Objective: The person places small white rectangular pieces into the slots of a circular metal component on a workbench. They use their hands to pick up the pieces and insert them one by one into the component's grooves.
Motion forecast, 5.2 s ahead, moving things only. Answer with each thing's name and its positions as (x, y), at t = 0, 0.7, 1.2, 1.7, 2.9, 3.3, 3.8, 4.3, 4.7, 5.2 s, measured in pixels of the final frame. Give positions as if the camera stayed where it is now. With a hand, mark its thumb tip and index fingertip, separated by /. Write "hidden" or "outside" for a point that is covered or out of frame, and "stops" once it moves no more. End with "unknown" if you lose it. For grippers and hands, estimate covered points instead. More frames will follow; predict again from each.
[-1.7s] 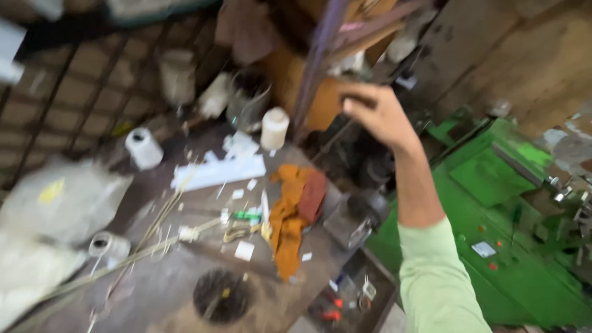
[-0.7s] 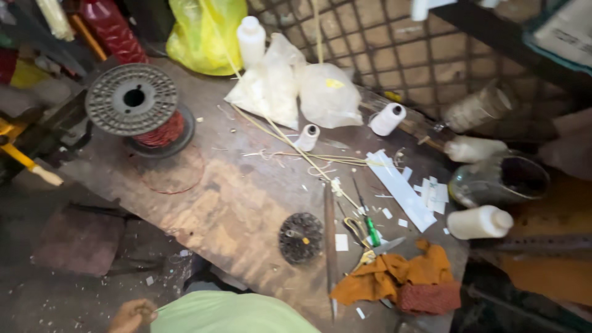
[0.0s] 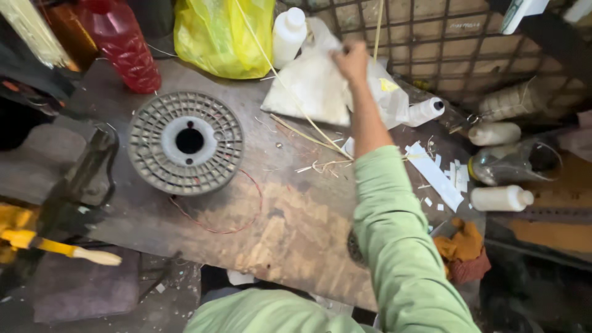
white plastic bag: (310, 83) (329, 204) (353, 217) (334, 213) (343, 219) stops
slotted metal disc with shaft: (355, 248) (355, 248) (355, 248) (355, 248) (413, 269) (388, 262) (328, 289) (331, 272) (324, 280) (343, 277)
small white rectangular piece: hidden hidden hidden hidden hidden hidden hidden hidden (418, 278) (395, 289)
left hand: (175, 308)/(178, 296) (296, 253)/(307, 220) (328, 259)/(329, 210) (312, 247)/(297, 208) (429, 268)/(423, 262) (400, 219)/(392, 220) (339, 239)/(334, 245) (341, 234)/(328, 233) (335, 264)/(335, 261) (350, 271)/(348, 262)
right hand: (332, 48)/(344, 48) (338, 216)/(338, 202) (352, 250)/(355, 233) (331, 229)/(328, 225) (366, 280)/(370, 266) (377, 277)/(381, 266) (389, 276)/(403, 249) (423, 287)/(425, 269) (420, 283)/(424, 273) (398, 292)/(404, 285)

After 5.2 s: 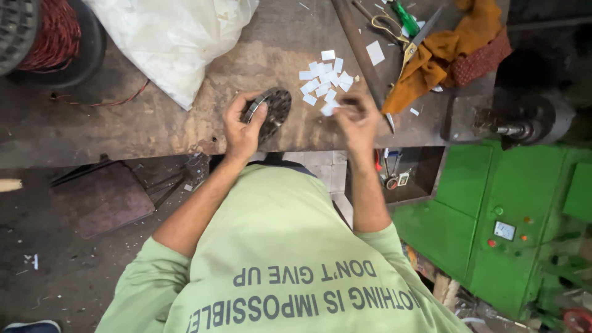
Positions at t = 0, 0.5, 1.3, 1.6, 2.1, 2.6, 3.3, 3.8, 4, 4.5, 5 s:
slotted metal disc with shaft: (267, 114) (281, 113) (283, 108) (280, 108) (276, 104) (277, 106) (277, 102) (285, 126) (285, 128) (276, 109) (281, 104)
small white rectangular piece: (329, 108) (289, 104) (288, 103) (283, 106) (277, 102) (277, 105) (278, 102) hidden hidden hidden hidden
left hand: (264, 104)/(261, 95) (270, 107)/(282, 99) (274, 105)/(273, 85) (271, 107)/(270, 84) (268, 106)/(264, 82) (267, 108)/(262, 84) (263, 108)/(258, 85) (284, 142)/(278, 104) (287, 146)/(282, 107) (276, 109)/(259, 78) (284, 101)/(275, 76)
right hand: (333, 111)/(339, 100) (290, 111)/(293, 108) (289, 109)/(291, 109) (288, 112)/(290, 113) (281, 106)/(284, 107) (278, 111)/(280, 107) (280, 108)/(289, 78) (299, 128)/(303, 115) (300, 130)/(304, 117) (296, 110)/(300, 90) (340, 99)/(344, 90)

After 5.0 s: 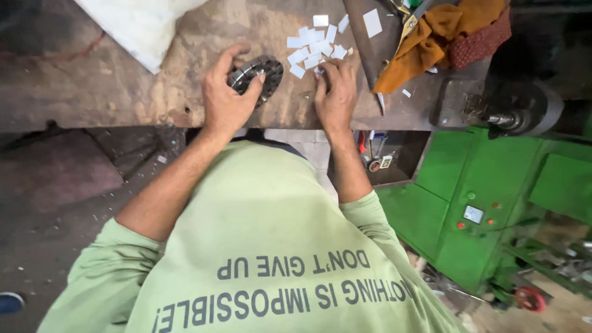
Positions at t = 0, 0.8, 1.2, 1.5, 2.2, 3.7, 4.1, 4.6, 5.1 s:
slotted metal disc with shaft: (256, 80) (268, 81) (264, 85) (261, 77) (253, 70) (235, 67) (232, 41) (221, 45) (259, 58)
small white rectangular piece: (318, 70) (271, 72) (267, 72) (267, 72) (261, 70) hidden hidden hidden hidden
left hand: (259, 77)/(249, 48) (254, 78)/(266, 70) (259, 74)/(258, 53) (257, 74)/(252, 50) (251, 74)/(244, 48) (224, 73)/(208, 42) (222, 49)/(191, 16) (205, 37)/outside (248, 59)/(227, 25)
right hand: (320, 78)/(325, 68) (271, 80)/(274, 74) (272, 77)/(274, 79) (273, 76)/(275, 77) (261, 78)/(264, 72) (254, 68)/(255, 41) (257, 46)/(265, 24) (256, 43)/(264, 29) (278, 61)/(282, 37)

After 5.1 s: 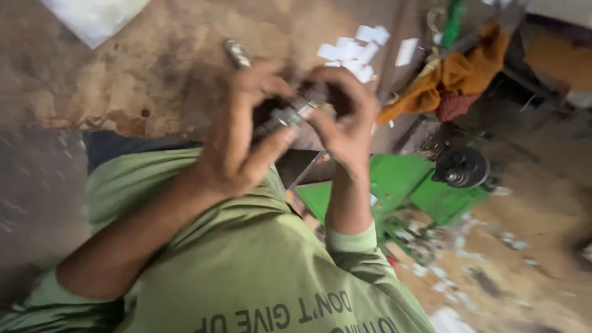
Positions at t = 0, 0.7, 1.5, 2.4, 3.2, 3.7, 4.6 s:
slotted metal disc with shaft: (289, 113) (311, 148) (310, 141) (315, 150) (320, 193) (321, 185) (319, 193)
small white rectangular piece: hidden hidden hidden (355, 72) (316, 121) (307, 102) (264, 79)
left hand: (286, 130)/(271, 77) (294, 150)/(311, 157) (282, 92)/(279, 49) (290, 80)/(288, 68) (310, 127)/(313, 100) (301, 121)/(302, 94) (266, 79)/(265, 63)
right hand: (301, 109)/(315, 83) (308, 129)/(308, 121) (346, 93)/(357, 78) (363, 73)/(365, 70) (323, 119)/(337, 112) (311, 110)/(319, 87) (399, 79)/(443, 68)

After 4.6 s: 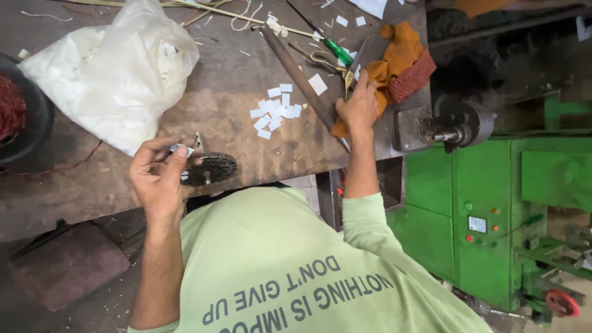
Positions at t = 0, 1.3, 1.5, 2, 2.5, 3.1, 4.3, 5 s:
gold-handled scissors: (349, 78) (285, 170) (277, 178) (315, 182) (297, 199) (293, 202) (293, 200) (351, 120)
orange cloth: (388, 69) (370, 81) stops
small white rectangular piece: (181, 149) (264, 191) (269, 178) (257, 155) (252, 143) (246, 149) (238, 150) (262, 166)
left hand: (182, 148)/(177, 142) (264, 188)/(271, 180) (268, 179)/(275, 170) (257, 149)/(260, 136) (247, 148)/(252, 133) (252, 158)/(251, 144) (247, 158)/(246, 143) (248, 181)/(248, 180)
right hand: (338, 101)/(363, 72) (303, 196)/(293, 161) (310, 208)/(300, 174) (345, 203)/(317, 207) (342, 214)/(311, 225) (330, 217)/(309, 225) (312, 227)/(315, 226) (341, 150)/(348, 140)

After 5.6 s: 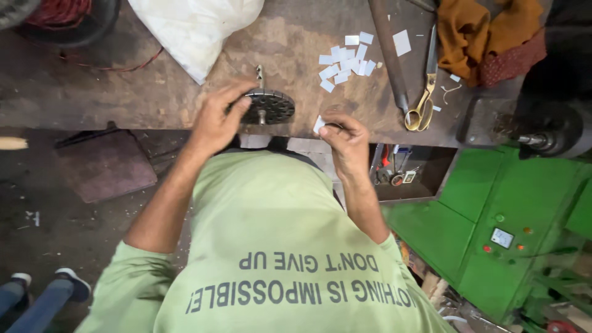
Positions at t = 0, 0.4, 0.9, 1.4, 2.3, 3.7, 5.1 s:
slotted metal disc with shaft: (262, 106) (290, 106) (292, 110) (309, 101) (301, 97) (273, 103) (285, 90)
small white rectangular piece: (319, 125) (301, 102) (301, 101) (315, 99) (312, 103) hidden hidden
left hand: (256, 97)/(261, 78) (275, 92)/(292, 82) (282, 95)/(294, 75) (297, 97)/(309, 76) (296, 98)/(304, 77) (288, 139)/(291, 109) (276, 89)/(277, 74)
right hand: (322, 133)/(326, 120) (300, 112)/(303, 105) (305, 102)/(305, 106) (314, 102)/(316, 107) (313, 107)/(316, 105) (300, 129)/(316, 114) (298, 104)/(302, 94)

